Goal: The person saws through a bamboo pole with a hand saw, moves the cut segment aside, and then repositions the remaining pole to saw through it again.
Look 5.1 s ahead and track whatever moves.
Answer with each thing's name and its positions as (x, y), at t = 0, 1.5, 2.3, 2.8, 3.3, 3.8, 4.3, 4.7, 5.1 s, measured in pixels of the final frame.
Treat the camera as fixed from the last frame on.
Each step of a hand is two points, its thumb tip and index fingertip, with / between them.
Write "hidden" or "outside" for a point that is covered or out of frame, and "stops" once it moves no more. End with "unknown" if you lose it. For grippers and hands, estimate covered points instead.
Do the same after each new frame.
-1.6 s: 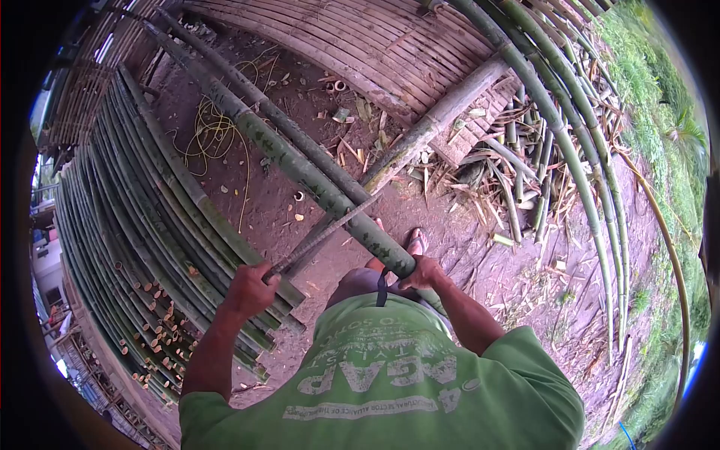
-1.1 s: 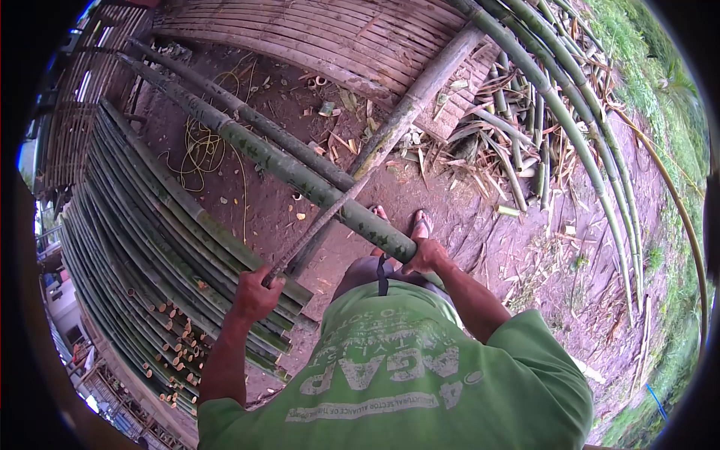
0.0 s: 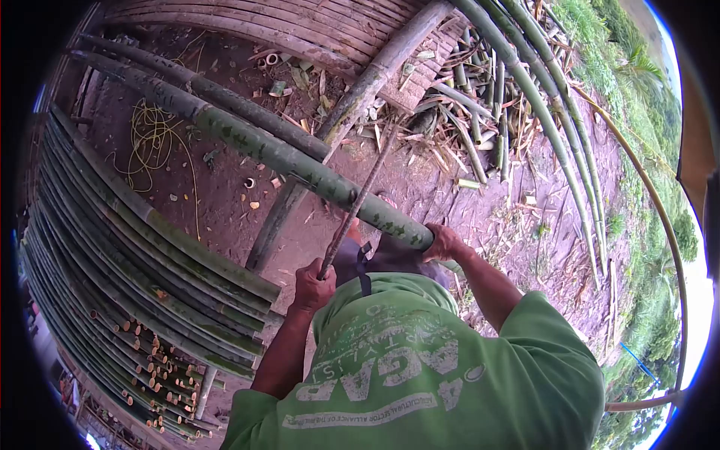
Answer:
bow saw with orange blade: (358, 202) (390, 248) (401, 204) (400, 218) (399, 221) (395, 217) (395, 214) (390, 211) (397, 209)
left hand: (329, 267)/(321, 274) (382, 320)/(375, 312) (389, 261)/(384, 251) (393, 275)/(387, 268) (391, 281)/(384, 271) (386, 269)/(380, 259) (385, 269)/(377, 263) (367, 267)/(365, 267) (376, 267)/(371, 259)
right hand: (424, 259)/(423, 235) (399, 229)/(399, 211) (393, 228)/(400, 209) (400, 226)/(401, 205) (400, 233)/(400, 211) stops

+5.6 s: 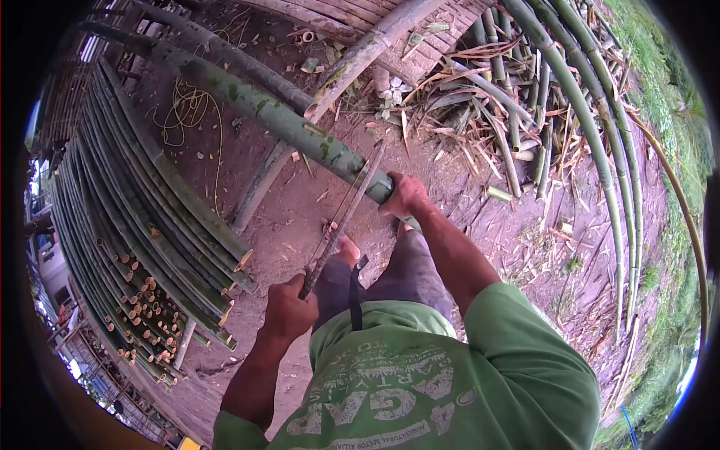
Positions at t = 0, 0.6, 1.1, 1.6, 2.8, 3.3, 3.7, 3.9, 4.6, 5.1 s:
bow saw with orange blade: (345, 217) (356, 201) (397, 142) (409, 126) (380, 154) (361, 190) (381, 159) (339, 226) (369, 171) (359, 190)
long green bamboo pole: (347, 164) (346, 165) (352, 160) (354, 150) (358, 147) (360, 151) (357, 146) (353, 146) (356, 144) (355, 149)
left hand: (310, 292)/(305, 288) (323, 268)/(319, 261) (350, 203)/(346, 201) (374, 187)/(370, 180) (339, 219)/(333, 212) (321, 257)/(319, 252) (334, 221)/(328, 218) (298, 291)/(292, 286) (337, 233)/(334, 221) (337, 256)/(330, 247)
right hand: (387, 206)/(392, 179) (383, 207)/(390, 181) (388, 206)/(389, 175) (392, 188)/(398, 169) (389, 190)/(398, 165) (387, 189)/(400, 167) (390, 192)/(397, 165) (388, 194)/(398, 167) (392, 187)/(403, 162) (392, 195)/(398, 166)

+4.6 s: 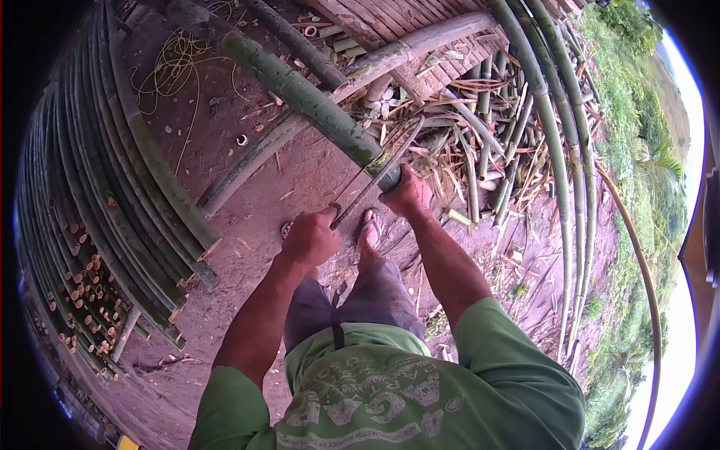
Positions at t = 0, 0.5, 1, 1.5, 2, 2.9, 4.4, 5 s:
bow saw with orange blade: (378, 173) (368, 190) (364, 206) (369, 188) (363, 210) (260, 253) hidden (416, 215)
long green bamboo pole: (358, 145) (351, 151) (344, 166) (332, 180) (347, 164) (448, 236) (446, 197) (479, 198)
left hand: (335, 231)/(332, 218) (331, 255)/(324, 244) (327, 276)/(323, 263) (339, 256)/(336, 240) (324, 276)/(317, 270) (246, 305)/(247, 299) unknown
right hand: (387, 194)/(400, 172) (382, 201)/(389, 175) (376, 214)/(384, 185) (368, 229)/(369, 204) (381, 217)/(388, 193) (423, 224)/(424, 191) (436, 191)/(437, 163) (470, 192)/(473, 160)

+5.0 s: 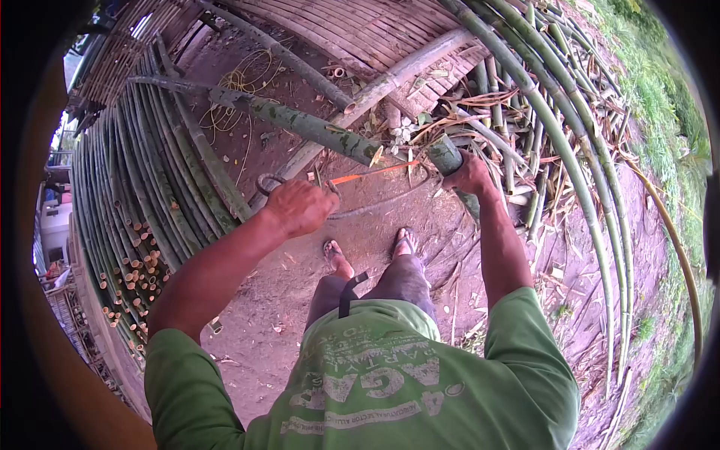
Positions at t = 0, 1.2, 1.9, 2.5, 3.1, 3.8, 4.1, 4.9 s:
bow saw with orange blade: (371, 191) (254, 268) (215, 265) (135, 277) (191, 198) (241, 117) (251, 119) (253, 139)
long green bamboo pole: (464, 191) (350, 128) (319, 161) (319, 161) (355, 176) (331, 17) (361, 79) (327, 39)
cut green bamboo segment: (276, 115) (276, 115) (197, 114) (159, 199) (147, 156) stops
left hand: (318, 205)/(316, 207) (252, 336)/(247, 342) (238, 321)/(234, 331) (172, 327)/(170, 337) (199, 264)/(193, 267) (235, 181)/(225, 188) (242, 177)/(232, 180) (252, 192)/(244, 204)
right hand: (448, 183)/(452, 158) (316, 104)/(335, 77) (290, 180)/(273, 147) (172, 258)/(178, 234) (378, 226)/(395, 199) (331, 11)/outside (423, 167)/(442, 137) (393, 128)/(407, 115)

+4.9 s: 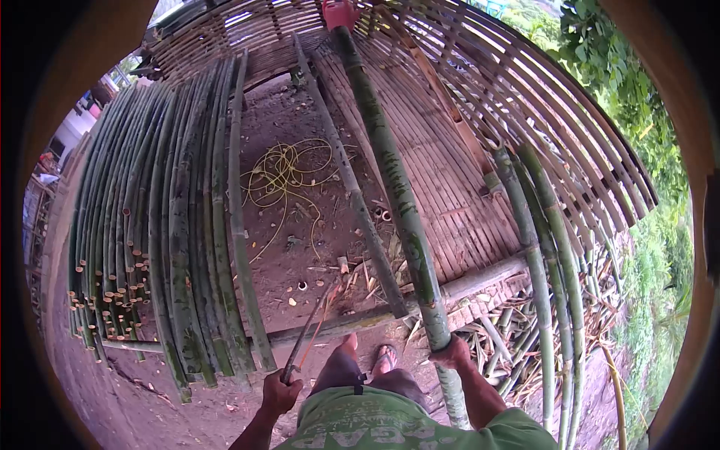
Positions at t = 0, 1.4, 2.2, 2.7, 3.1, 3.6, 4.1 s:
bow saw with orange blade: (312, 326) (334, 286) (323, 310) (292, 306) (361, 308) (388, 321) (388, 326)
long green bamboo pole: (411, 231) (422, 236) (364, 183) (356, 168) (381, 215) (391, 231) (390, 238)
left hand: (300, 382)/(290, 387) (304, 358)/(289, 363) (283, 368)/(269, 368) (255, 362)/(241, 364) (311, 343)/(294, 337) (340, 339)/(333, 336) (334, 349)/(327, 346)
right hand: (430, 357)/(444, 342) (456, 352)/(470, 339) (388, 323)/(408, 283) (395, 318)/(393, 276) (413, 325)/(427, 322) (422, 312)/(430, 324) (410, 338)/(427, 333)

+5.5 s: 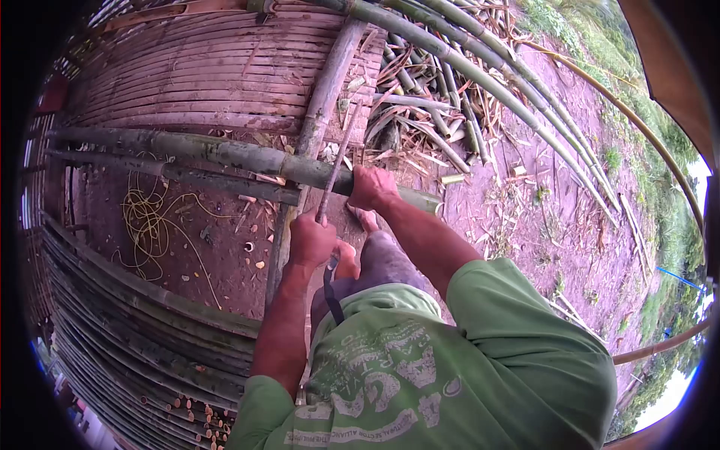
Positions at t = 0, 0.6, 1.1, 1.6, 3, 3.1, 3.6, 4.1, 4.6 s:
bow saw with orange blade: (340, 160) (327, 208) (338, 180) (336, 179) (344, 145) (345, 138) (325, 192) (329, 179) (348, 118)
long green bamboo pole: (253, 157) (253, 147) (253, 162) (249, 154) (261, 141) (259, 136) (256, 135) (259, 118) (256, 108)
left hand: (327, 226)/(325, 224) (309, 287)/(304, 290) (325, 239)/(324, 234) (323, 248)/(316, 253) (327, 214)/(324, 217) (325, 210)/(318, 218) (306, 289)/(301, 295) (311, 258)/(304, 265) (330, 187)/(323, 194)
right hand: (359, 193)/(364, 179) (366, 183)/(368, 171) (356, 203)/(362, 188) (365, 188)/(365, 176) (369, 176)/(368, 163) (367, 178)/(364, 165) (371, 169)/(370, 158) (372, 151)/(376, 140) (379, 152)/(376, 136)

